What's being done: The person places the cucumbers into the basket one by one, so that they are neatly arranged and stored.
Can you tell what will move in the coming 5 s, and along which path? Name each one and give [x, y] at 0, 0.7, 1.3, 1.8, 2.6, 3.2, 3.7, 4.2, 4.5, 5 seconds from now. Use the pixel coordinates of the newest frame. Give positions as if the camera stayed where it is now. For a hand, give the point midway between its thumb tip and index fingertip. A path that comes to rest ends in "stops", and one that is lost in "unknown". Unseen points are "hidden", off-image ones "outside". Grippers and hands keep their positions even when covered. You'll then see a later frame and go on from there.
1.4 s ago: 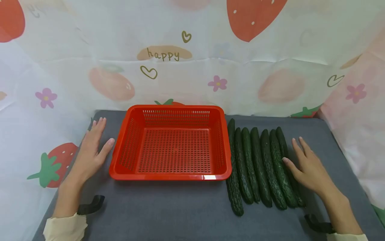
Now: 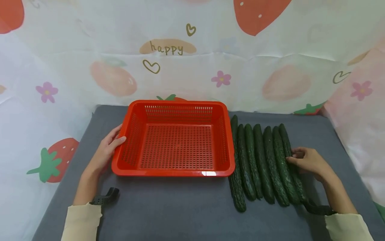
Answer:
slender dark green cucumber: [291, 163] [291, 163] [294, 163] [296, 155] [255, 138] [222, 131] [202, 132] [186, 140] [181, 144] [178, 165]
right hand: [281, 152] [282, 152] [284, 156] [284, 149] [246, 138] [219, 135] [201, 135] [189, 141] [183, 144] [180, 142]

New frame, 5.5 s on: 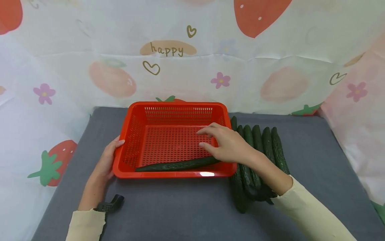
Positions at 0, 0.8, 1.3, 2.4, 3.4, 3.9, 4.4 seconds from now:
right hand: [197, 139] [221, 137] [236, 138] [268, 145] [273, 154] stops

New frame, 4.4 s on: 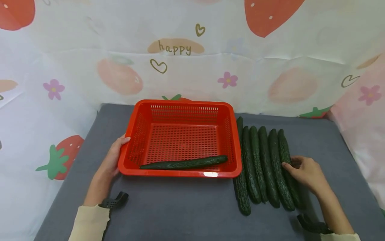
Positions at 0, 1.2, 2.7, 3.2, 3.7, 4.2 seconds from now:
curved bumpy green cucumber: [288, 169] [276, 146] [212, 122] [190, 131] [182, 136] [184, 151]
right hand: [279, 158] [267, 143] [212, 125] [192, 132] [183, 137] [188, 135]

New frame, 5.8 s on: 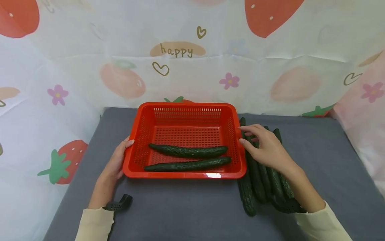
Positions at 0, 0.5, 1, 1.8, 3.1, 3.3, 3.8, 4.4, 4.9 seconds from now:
thick dark green cucumber: [286, 185] [286, 185] [286, 185] [286, 185] [285, 168] [288, 170] [287, 171] [292, 169] [285, 154]
right hand: [234, 135] [246, 140] [258, 141] [272, 147] [274, 155] [276, 155] [274, 156] [278, 155] [275, 147]

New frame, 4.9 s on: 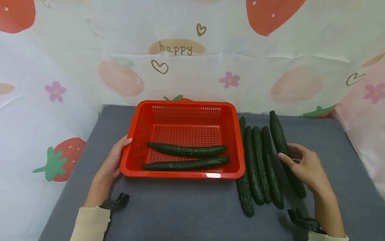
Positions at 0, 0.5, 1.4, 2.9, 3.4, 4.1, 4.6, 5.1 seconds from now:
thick dark green cucumber: [285, 155] [273, 147] [241, 137] [191, 142] [188, 156] stops
right hand: [274, 147] [263, 141] [233, 137] [184, 143] [188, 140] [213, 137] [232, 137] [252, 140]

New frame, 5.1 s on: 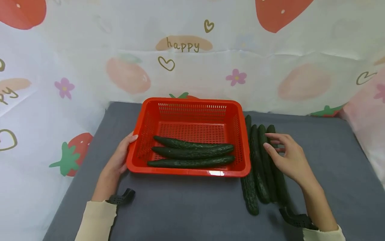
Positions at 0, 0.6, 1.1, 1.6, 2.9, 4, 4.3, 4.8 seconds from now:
smooth dark green cucumber: [277, 169] [277, 169] [277, 169] [279, 162] [281, 166] [289, 162] [288, 157] [279, 144]
right hand: [258, 139] [266, 144] [269, 148] [268, 151] [270, 158] [273, 154] [272, 151] [264, 144]

